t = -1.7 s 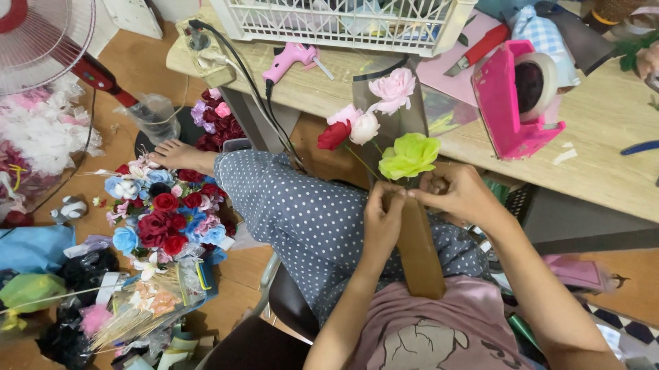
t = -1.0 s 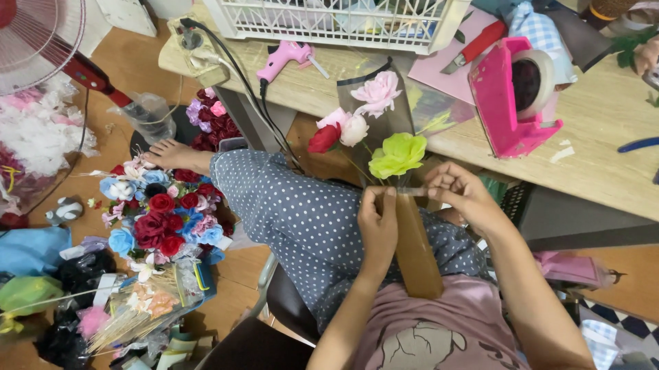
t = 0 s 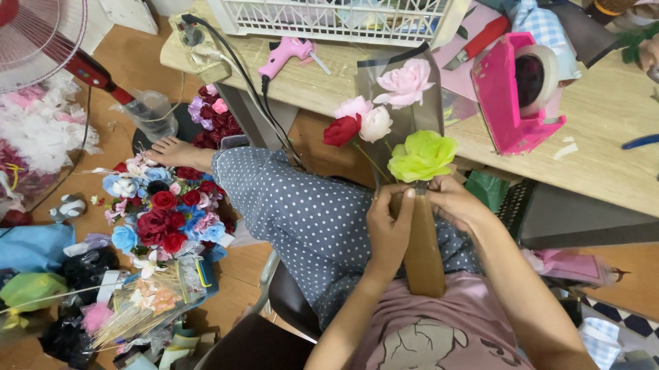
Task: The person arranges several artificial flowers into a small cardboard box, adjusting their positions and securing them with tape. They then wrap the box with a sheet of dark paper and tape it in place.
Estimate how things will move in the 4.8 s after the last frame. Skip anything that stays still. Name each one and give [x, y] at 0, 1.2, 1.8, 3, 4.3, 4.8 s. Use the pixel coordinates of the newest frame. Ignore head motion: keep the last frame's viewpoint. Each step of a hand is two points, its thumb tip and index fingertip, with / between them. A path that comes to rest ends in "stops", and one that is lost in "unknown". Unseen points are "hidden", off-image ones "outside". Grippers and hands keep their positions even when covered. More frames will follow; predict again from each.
artificial flower bouquet with cardboard base and dark paper: [414, 183] [417, 179] [399, 183] [384, 171] [404, 176] [404, 174]
left hand: [409, 187]/[409, 191] [410, 187]/[411, 185] [395, 186]/[397, 183] [377, 185]/[378, 184] [373, 184]/[341, 173] [365, 174]/[371, 173]
right hand: [421, 197]/[420, 188] [421, 190]/[429, 182] [465, 183]/[462, 174] [453, 300]/[424, 321] [415, 202]/[429, 171] [423, 198]/[432, 173]

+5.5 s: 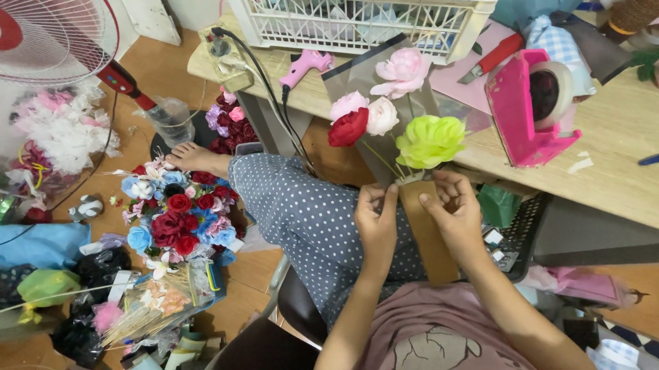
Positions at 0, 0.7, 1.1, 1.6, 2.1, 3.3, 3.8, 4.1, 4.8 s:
artificial flower bouquet with cardboard base and dark paper: [412, 177] [417, 172] [403, 173] [401, 183] [394, 182] [395, 192] [356, 183] [344, 177] [337, 174]
left hand: [392, 185]/[389, 199] [392, 188]/[398, 185] [393, 187]/[387, 183] [400, 192]/[393, 188] [405, 193]/[402, 190] [418, 205]/[393, 186] [382, 191]/[349, 171] [371, 186]/[337, 174] [353, 188]/[344, 183]
right hand: [422, 197]/[436, 172] [429, 194]/[443, 176] [418, 192]/[429, 172] [414, 197]/[421, 175] [413, 197]/[414, 173] [407, 207]/[411, 181] unknown

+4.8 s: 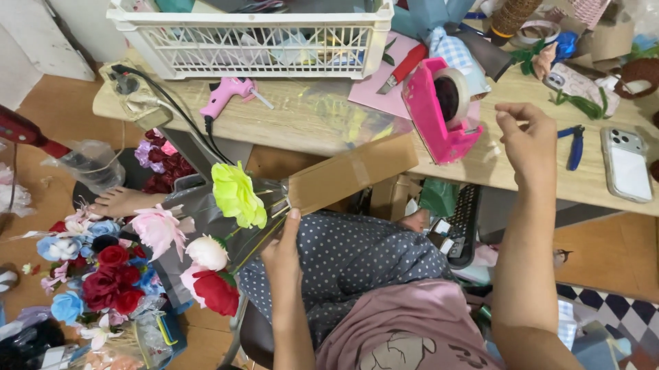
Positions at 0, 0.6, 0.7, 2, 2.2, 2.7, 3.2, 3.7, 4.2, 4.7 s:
artificial flower bouquet with cardboard base and dark paper: [278, 199] [290, 196] [289, 196] [243, 203] [246, 203] [263, 201] [291, 198] stops
left hand: [295, 211]/[287, 207] [307, 208]/[298, 206] [304, 209]/[294, 203] [267, 211]/[253, 209] [266, 213]/[264, 238] [281, 213]/[265, 201] [311, 208]/[296, 204] [314, 213]/[299, 209] [310, 210]/[305, 200] [298, 211]/[299, 194]
right hand: [498, 114]/[490, 112] [483, 110]/[487, 122] [495, 117]/[499, 129] [401, 246]/[399, 242] [473, 161]/[476, 162] [469, 120]/[474, 129] [489, 152]/[493, 158] [473, 156]/[477, 152] [485, 147]/[491, 153] [374, 230]/[378, 231]

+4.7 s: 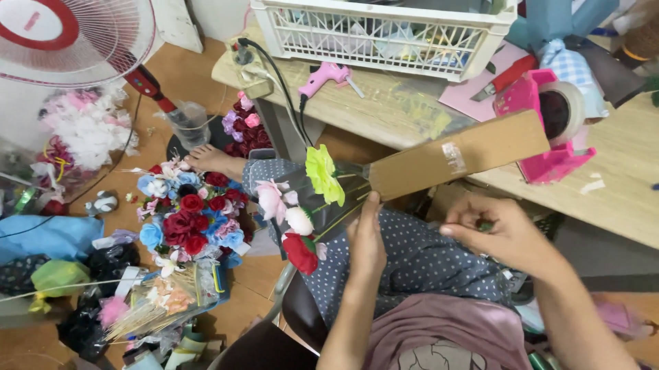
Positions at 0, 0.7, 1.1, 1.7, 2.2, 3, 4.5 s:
artificial flower bouquet with cardboard base and dark paper: [369, 183] [363, 188] [373, 183] [369, 189] [354, 189] [364, 191] [366, 188]
left hand: [374, 194]/[376, 180] [376, 184]/[374, 179] [392, 198]/[381, 188] [386, 184]/[381, 191] [357, 190]/[368, 194] [375, 173]/[376, 181] [384, 204]/[373, 200]
right hand: [446, 229]/[449, 231] [384, 202]/[395, 208] [392, 200]/[404, 210] [395, 211]/[400, 211] [385, 214]/[404, 204] [385, 215]/[401, 199] [397, 208]/[389, 205]

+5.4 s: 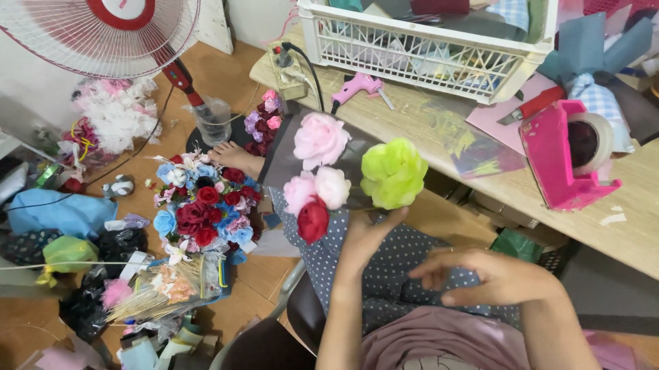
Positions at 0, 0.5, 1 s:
artificial flower bouquet with cardboard base and dark paper: [396, 195] [347, 185] [350, 184]
left hand: [410, 207]/[399, 189] [344, 183]/[349, 179] [348, 188]/[351, 183]

